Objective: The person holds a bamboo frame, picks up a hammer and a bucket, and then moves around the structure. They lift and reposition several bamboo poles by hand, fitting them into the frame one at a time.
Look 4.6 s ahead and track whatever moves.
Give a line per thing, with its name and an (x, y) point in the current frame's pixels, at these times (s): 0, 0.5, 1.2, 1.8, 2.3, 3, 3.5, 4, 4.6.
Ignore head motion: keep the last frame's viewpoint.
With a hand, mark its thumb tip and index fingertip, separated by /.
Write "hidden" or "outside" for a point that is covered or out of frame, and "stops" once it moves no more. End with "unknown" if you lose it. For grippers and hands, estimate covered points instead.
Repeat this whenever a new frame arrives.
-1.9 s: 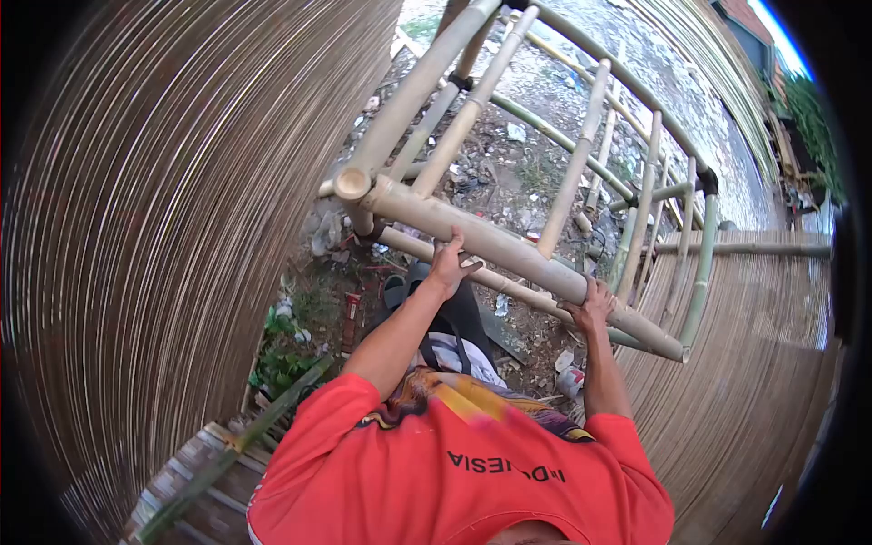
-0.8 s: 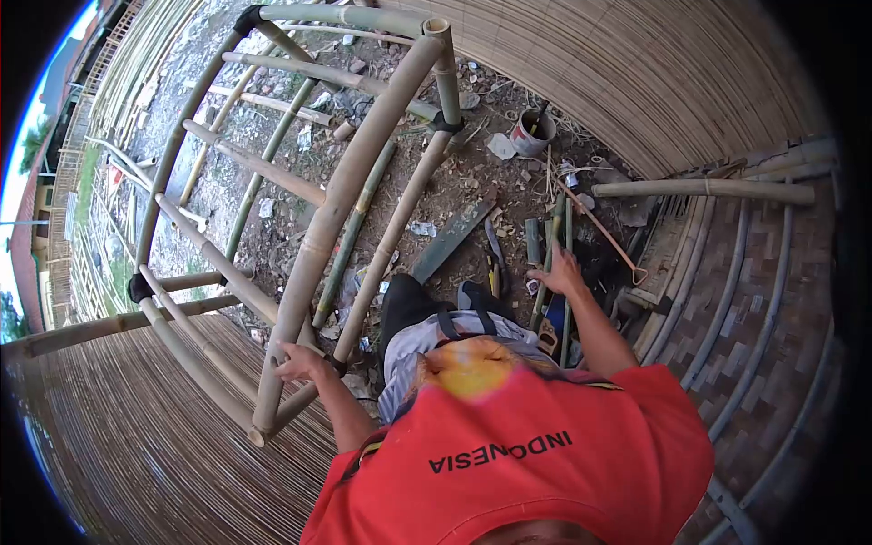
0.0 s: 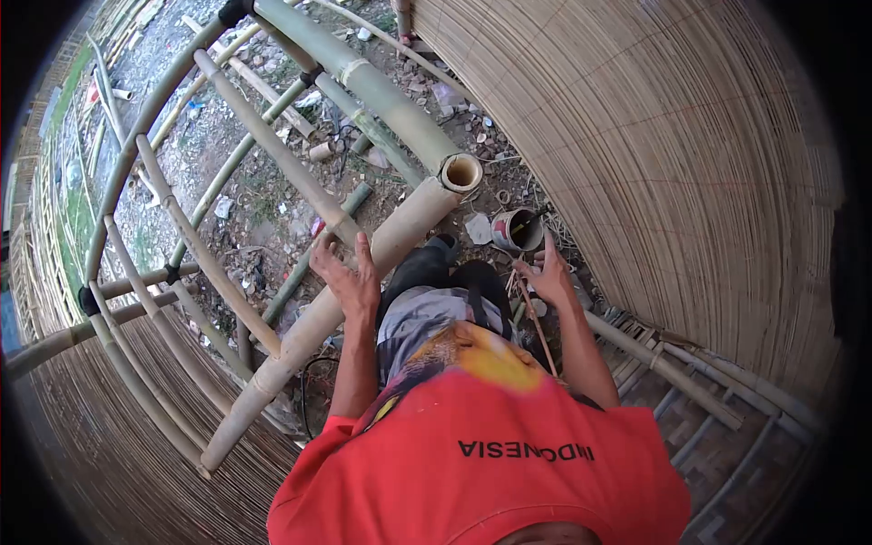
bamboo frame with black corner lashings: (252, 218) (252, 218) (252, 218) (252, 218) (249, 226) (268, 223) (273, 230) (284, 203) (306, 185)
left hand: (362, 239)/(330, 235) (324, 228)/(305, 259) (410, 42)/(411, 55) (362, 69)/(368, 86) (394, 91)/(385, 120) (394, 131)/(382, 139) (412, 151)/(401, 157) stops
right hand: (514, 265)/(550, 229) (515, 124)/(528, 103) outside outside (223, 12)/(211, 18) (224, 20)/(216, 21) (226, 22)/(220, 23) stops

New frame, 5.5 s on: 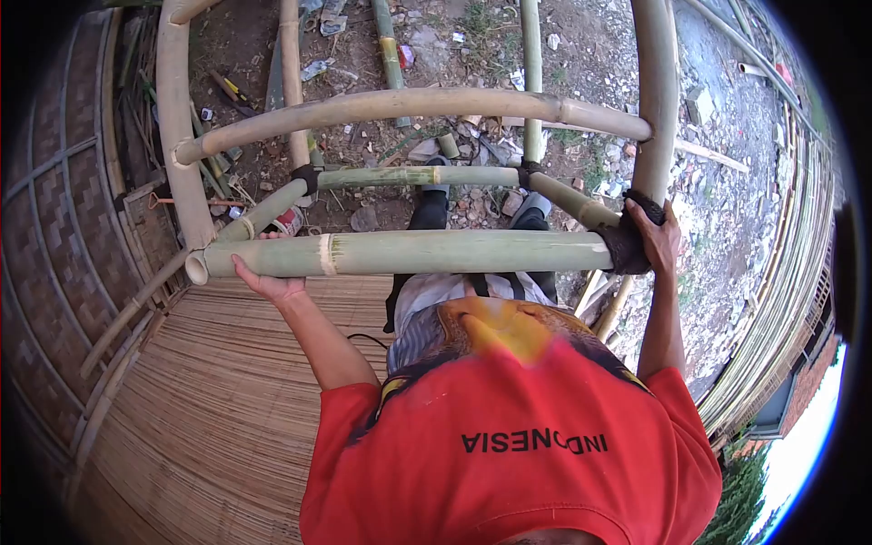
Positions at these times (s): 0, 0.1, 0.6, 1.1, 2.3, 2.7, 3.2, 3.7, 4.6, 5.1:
bamboo frame with black corner lashings: (416, 89) (416, 87) (400, 0) stops
left hand: (234, 255)/(262, 234) (233, 257)/(262, 235) (323, 249)/(294, 278) (685, 236)/(660, 207) (754, 266)/(740, 279) (763, 286)/(751, 298) (755, 301)/(742, 308) (758, 296)/(748, 302) (779, 267)/(770, 273) (783, 270)/(774, 276)
right hand: (635, 204)/(655, 200) (635, 205)/(658, 202) (707, 246)/(707, 230) (690, 319)/(679, 323) (784, 187)/(777, 183) (786, 192)/(782, 189) (779, 210)/(774, 200) (781, 221)/(778, 212) (784, 189)/(780, 182) (780, 194)/(776, 187)

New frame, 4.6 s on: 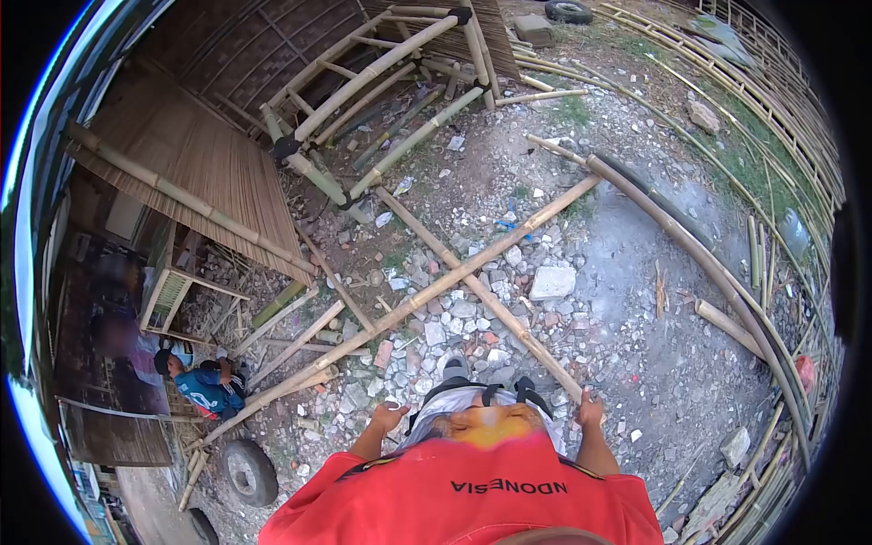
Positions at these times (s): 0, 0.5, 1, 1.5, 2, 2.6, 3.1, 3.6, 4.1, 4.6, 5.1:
left hand: (411, 407)/(396, 407) (413, 417)/(398, 417) (410, 422)/(396, 422) (403, 427)/(392, 427) (402, 427)/(392, 429) (406, 425)/(395, 426) (405, 423)/(394, 424) (406, 423)/(395, 425) (405, 424)/(394, 425) (404, 427)/(394, 428) (405, 420)/(393, 420)
right hand: (585, 387)/(598, 392) (572, 393)/(585, 395) (576, 389)/(591, 391) (563, 391)/(578, 391) (557, 386)/(574, 386) (559, 388)/(576, 390) (559, 382)/(576, 385) (558, 387)/(574, 389) stops

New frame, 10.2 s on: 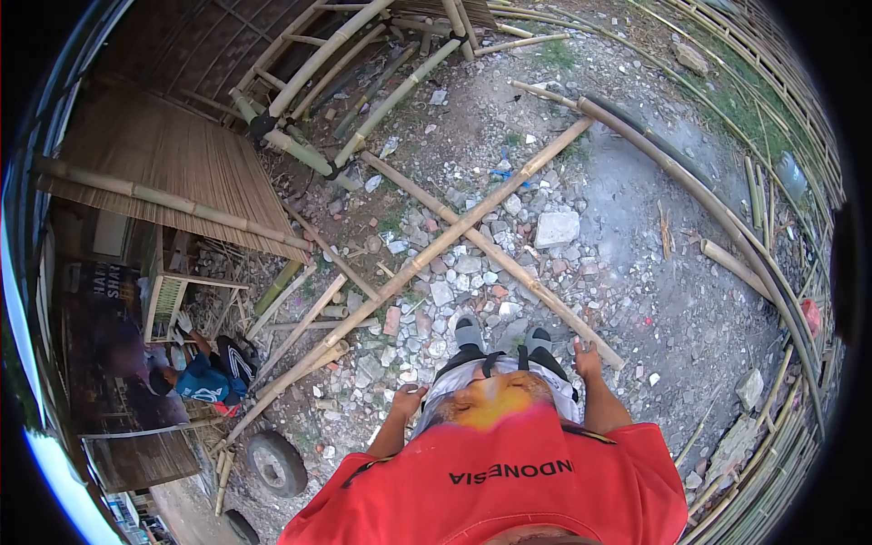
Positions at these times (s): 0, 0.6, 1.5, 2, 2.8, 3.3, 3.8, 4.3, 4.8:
left hand: (429, 387)/(417, 389) (431, 392)/(418, 393) (381, 374)/(383, 379) (369, 376)/(373, 380) (366, 331)/(369, 340) (359, 311)/(361, 322) (326, 296)/(332, 306) (329, 316)/(338, 325) (289, 269)/(296, 274)
right hand: (576, 341)/(595, 337) (574, 344)/(592, 341) (504, 341)/(532, 333) (464, 326)/(500, 319) (458, 246)/(488, 241) (464, 195)/(491, 195) (421, 228)/(455, 220) (399, 223)/(431, 212) (393, 181)/(423, 176)

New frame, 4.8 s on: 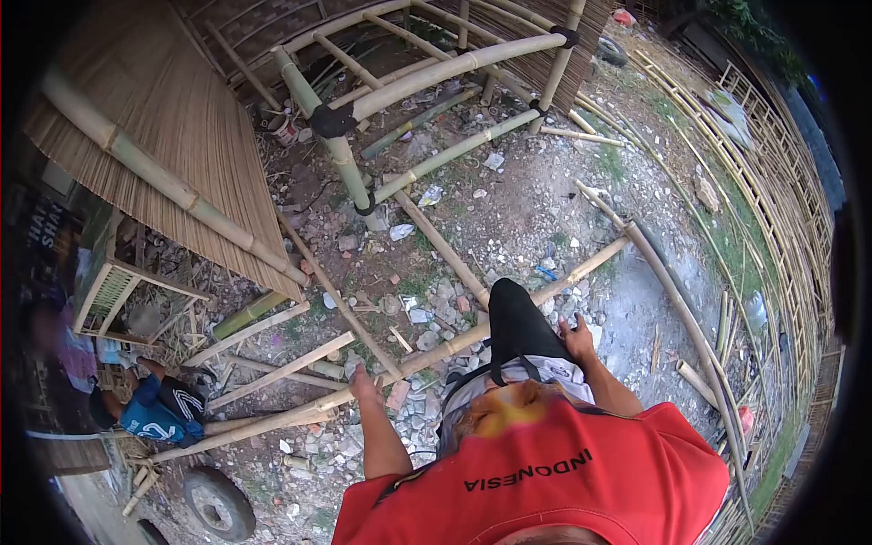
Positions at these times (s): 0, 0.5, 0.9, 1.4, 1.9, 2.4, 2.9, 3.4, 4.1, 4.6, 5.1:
left hand: (357, 364)/(360, 368) (329, 206)/(328, 220) (348, 110)/(340, 129) (348, 91)/(311, 106) (338, 100)/(312, 105) (337, 99)/(311, 105) (335, 100)/(310, 107) stops
right hand: (560, 319)/(577, 315) (558, 131)/(567, 137) (510, 57)/(518, 68) (495, 36)/(502, 52) (498, 37)/(497, 44) stops

